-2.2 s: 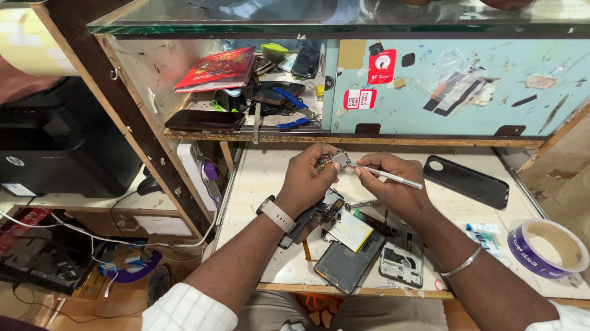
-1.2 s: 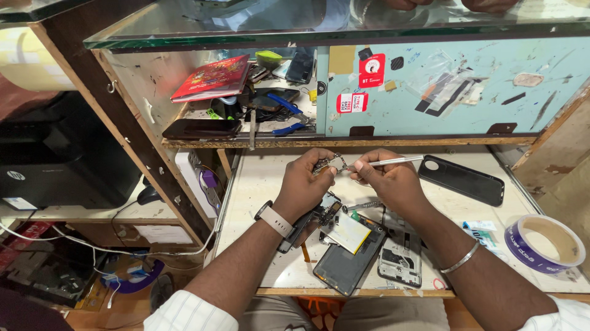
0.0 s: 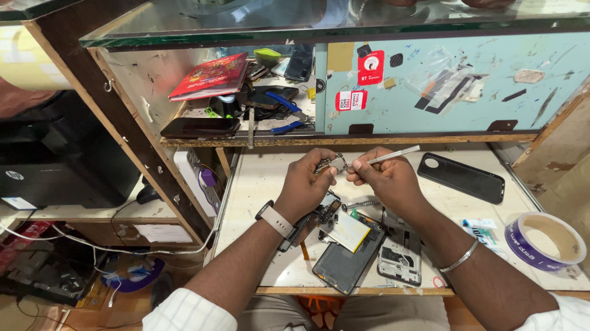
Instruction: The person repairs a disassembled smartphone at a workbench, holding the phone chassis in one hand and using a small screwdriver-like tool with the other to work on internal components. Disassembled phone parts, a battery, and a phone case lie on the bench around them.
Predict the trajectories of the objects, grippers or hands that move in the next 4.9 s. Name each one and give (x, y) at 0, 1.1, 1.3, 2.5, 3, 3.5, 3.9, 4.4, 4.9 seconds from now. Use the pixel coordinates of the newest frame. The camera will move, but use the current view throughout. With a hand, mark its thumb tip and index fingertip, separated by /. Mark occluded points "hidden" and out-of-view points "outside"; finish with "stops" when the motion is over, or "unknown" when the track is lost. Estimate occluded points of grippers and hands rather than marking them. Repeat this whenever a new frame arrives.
thin silver precision tool: (383, 157) (381, 160) (381, 160) (384, 165) (385, 166) stops

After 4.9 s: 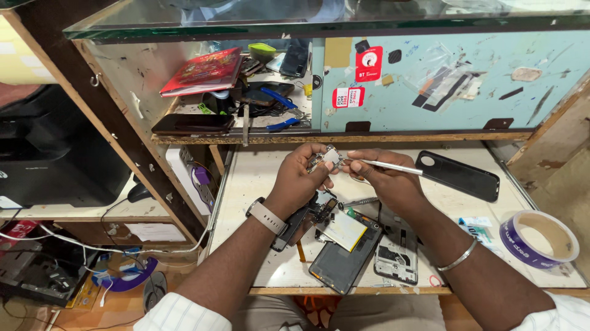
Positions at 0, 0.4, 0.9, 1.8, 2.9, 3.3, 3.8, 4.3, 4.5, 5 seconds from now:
thin silver precision tool: (384, 165) (385, 176) (362, 193) (363, 187) (384, 165) (381, 167) stops
left hand: (329, 164)/(330, 154) (330, 165)/(330, 155) (338, 172)/(339, 163) (328, 162)/(328, 153) (329, 165)/(331, 154) stops

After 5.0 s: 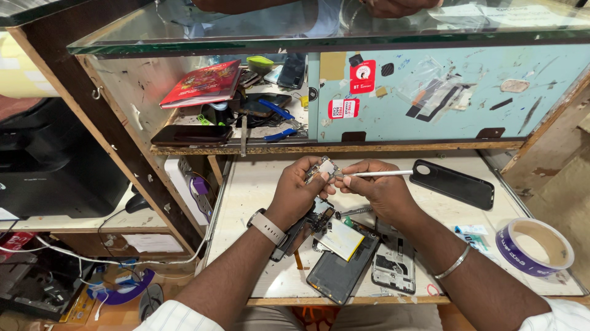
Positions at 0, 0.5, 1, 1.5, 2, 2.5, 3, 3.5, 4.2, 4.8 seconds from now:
small phone circuit board: (325, 168) (325, 168) (324, 166) (327, 167) (332, 170) (331, 170) (335, 170) (336, 172) (315, 174) (315, 167)
thin silver precision tool: (375, 174) (374, 176) (374, 174) (375, 174) (378, 183) (378, 176) (378, 176) (376, 178) (358, 182) (375, 185)
left hand: (327, 174)/(330, 167) (326, 173)/(329, 166) (325, 171)/(329, 164) (328, 173)/(328, 163) (334, 177)/(335, 167) (334, 178)/(336, 168) (336, 180)/(337, 167) (338, 182)/(338, 168) (318, 180)/(317, 169) (317, 173)/(318, 165)
right hand: (349, 179)/(347, 173) (347, 181)/(344, 175) (347, 180)/(343, 172) (345, 179)/(344, 173) (341, 181)/(344, 176) (339, 181)/(345, 181) (339, 180)/(342, 181) (339, 183)/(341, 186) (335, 185)/(339, 186) (349, 175)/(348, 171)

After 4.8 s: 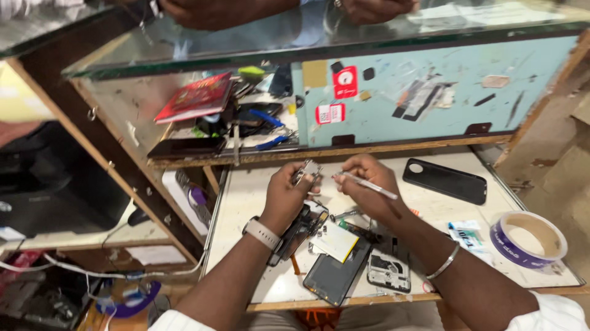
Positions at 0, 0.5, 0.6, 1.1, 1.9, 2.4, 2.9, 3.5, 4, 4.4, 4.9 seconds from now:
small phone circuit board: (309, 171) (318, 172) (318, 171) (321, 173) (325, 175) (305, 164) (311, 168) (312, 171) (314, 175) stops
left hand: (311, 176)/(312, 169) (318, 177)/(319, 169) (318, 178)/(319, 169) (322, 180)/(323, 170) (326, 182)/(327, 173) (305, 168)/(306, 163) (312, 172)/(314, 167) (312, 179)/(311, 173) (317, 183)/(317, 177) stops
right hand: (340, 176)/(340, 173) (337, 184)/(335, 176) (337, 184)/(335, 176) (337, 183)/(336, 176) (333, 191)/(335, 185) (333, 192)/(337, 187) (335, 193)/(333, 186) (337, 185)/(337, 176) (337, 188)/(336, 181) stops

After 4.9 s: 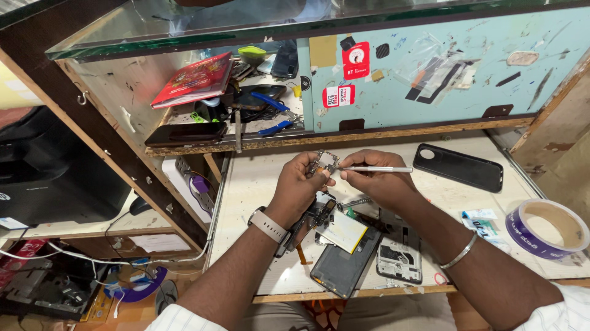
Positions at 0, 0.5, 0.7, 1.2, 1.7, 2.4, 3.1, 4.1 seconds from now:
left hand: (328, 173)/(327, 162) (330, 173)/(330, 163) (330, 172)/(331, 162) (335, 176)/(333, 166) (339, 177)/(339, 166) (324, 168)/(324, 157) stops

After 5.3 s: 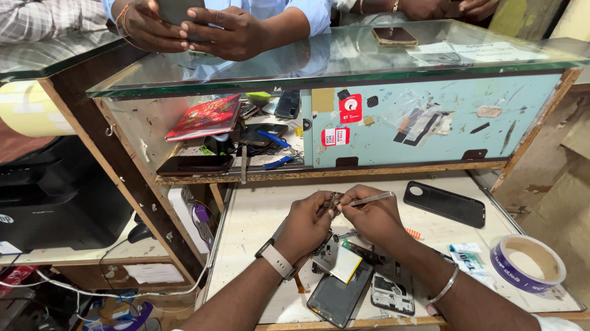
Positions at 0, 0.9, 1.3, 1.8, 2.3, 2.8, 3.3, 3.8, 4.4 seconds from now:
small phone circuit board: (333, 201) (329, 197) (323, 197) (330, 198) (338, 199) (332, 199) (316, 188) (330, 193) (341, 198)
thin silver precision tool: (368, 200) (364, 206) (371, 194) (347, 203) (352, 199) (346, 206) (350, 205) (350, 202) (355, 197)
left hand: (335, 210)/(336, 201) (327, 209)/(332, 200) (322, 207)/(325, 199) (330, 208)/(330, 196) (330, 214)/(338, 198) (331, 209)/(330, 196) (315, 196)/(316, 183) (328, 204)/(327, 189) (330, 212)/(336, 194)
right hand: (340, 207)/(343, 207) (337, 209)/(337, 207) (351, 185)/(346, 201) (338, 205)/(342, 199) (342, 206)/(343, 209) (342, 209)/(345, 205) (339, 206)/(346, 205) stops

